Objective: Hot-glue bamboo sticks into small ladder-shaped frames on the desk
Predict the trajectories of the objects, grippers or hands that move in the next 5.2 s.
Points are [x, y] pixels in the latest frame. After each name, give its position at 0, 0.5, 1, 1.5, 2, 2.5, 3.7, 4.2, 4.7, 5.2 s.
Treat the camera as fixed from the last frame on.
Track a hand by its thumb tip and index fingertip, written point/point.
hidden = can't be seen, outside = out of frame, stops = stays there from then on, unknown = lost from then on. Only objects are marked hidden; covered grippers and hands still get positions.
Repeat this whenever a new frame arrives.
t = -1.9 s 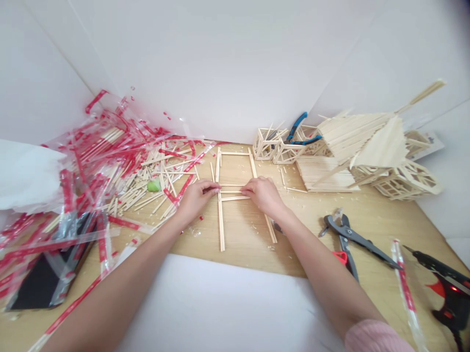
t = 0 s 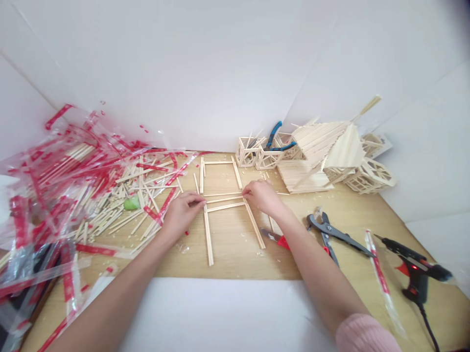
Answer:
left hand: [206, 202]/[206, 202] [206, 202]/[206, 203] [206, 202]/[206, 202] [206, 202]/[207, 203] [206, 202]/[206, 203] [207, 203]/[207, 203] [206, 204]/[206, 203] [205, 204]/[206, 204] [203, 204]/[205, 201] [193, 202]/[196, 200]
right hand: [247, 194]/[244, 197] [247, 194]/[244, 196] [249, 196]/[248, 199] [247, 198]/[250, 202] [246, 198]/[250, 204] [247, 198]/[250, 203] [246, 195]/[243, 196] [245, 195]/[243, 196] [271, 181]/[267, 179] [283, 216]/[279, 217]

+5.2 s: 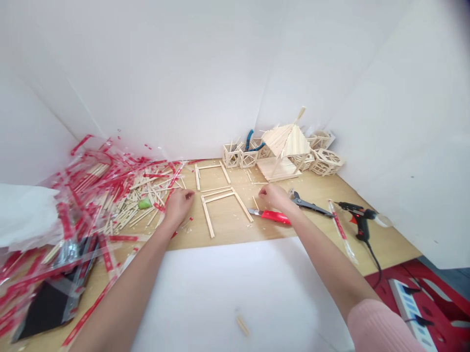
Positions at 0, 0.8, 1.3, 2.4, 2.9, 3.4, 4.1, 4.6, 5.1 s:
right hand: [263, 196]/[261, 199] [214, 188]/[212, 189] [217, 188]/[217, 190] [226, 187]/[223, 188] stops

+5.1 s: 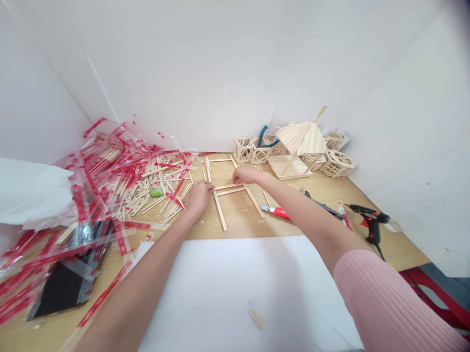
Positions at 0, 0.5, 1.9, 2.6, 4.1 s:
thin bamboo stick: [225, 186] [225, 186] [289, 246] [266, 251] [267, 261]
black hot glue gun with red trigger: [370, 217] [370, 217] hidden [357, 271] [361, 282]
left hand: [213, 189]/[215, 190] [213, 189]/[215, 190] [296, 248]/[285, 245] [276, 249]/[264, 248] [280, 263]/[268, 259]

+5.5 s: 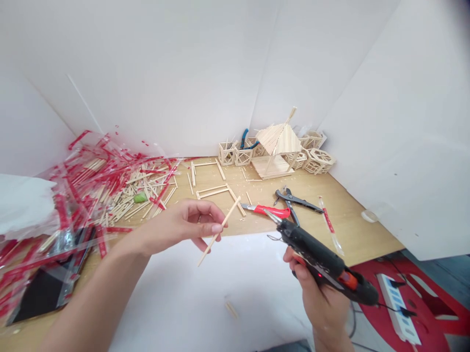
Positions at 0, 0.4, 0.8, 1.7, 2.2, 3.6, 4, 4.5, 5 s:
thin bamboo stick: [219, 232] [215, 205] [216, 207] [217, 209] [216, 209] [220, 231] stops
black hot glue gun with red trigger: [323, 262] [270, 276] [259, 272] [259, 273] [262, 270] [291, 236] stops
left hand: [224, 229]/[223, 229] [218, 204]/[218, 202] [219, 206]/[220, 204] [220, 207]/[220, 206] [220, 209]/[220, 207] [223, 229]/[224, 227] stops
right hand: [295, 264]/[292, 262] [258, 287]/[259, 279] [249, 282]/[253, 277] [250, 280]/[254, 277] [253, 279]/[256, 278] [275, 245]/[274, 249] [276, 246]/[275, 249] [277, 246]/[275, 251] [276, 248]/[275, 253]

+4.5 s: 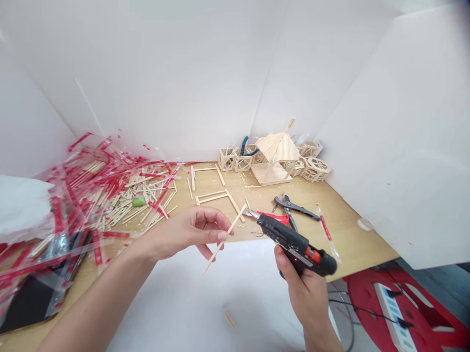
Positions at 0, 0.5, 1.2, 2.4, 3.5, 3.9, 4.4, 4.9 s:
thin bamboo stick: [224, 240] [225, 241] [216, 212] [216, 214] [221, 210] [230, 214] [222, 201] [215, 185]
black hot glue gun with red trigger: [295, 246] [293, 247] [270, 276] [280, 270] [337, 212] stops
left hand: [230, 238]/[229, 236] [230, 238]/[229, 236] [220, 209]/[221, 207] [219, 214]/[221, 210] [224, 210]/[223, 210] [231, 212]/[228, 212] [223, 202]/[222, 204] [190, 191]/[192, 190]
right hand: [279, 253]/[276, 258] [277, 256]/[276, 260] [254, 285]/[256, 283] [261, 278]/[259, 276] [334, 214]/[352, 216] [258, 218]/[253, 219] [228, 209]/[227, 211] [222, 187]/[222, 189]

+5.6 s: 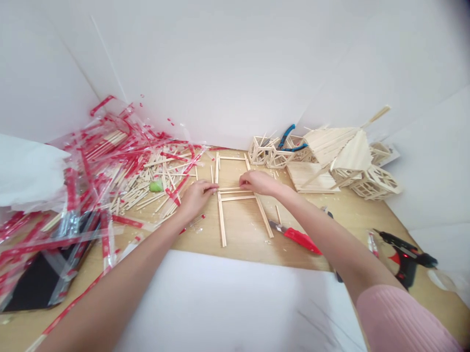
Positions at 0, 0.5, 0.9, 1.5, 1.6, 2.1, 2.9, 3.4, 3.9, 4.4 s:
right hand: [242, 186]/[242, 188] [243, 187]/[241, 189] [244, 188]/[241, 190] [248, 183]/[245, 186] [250, 184]/[247, 186] [263, 191]/[258, 191] [257, 193]/[254, 193] stops

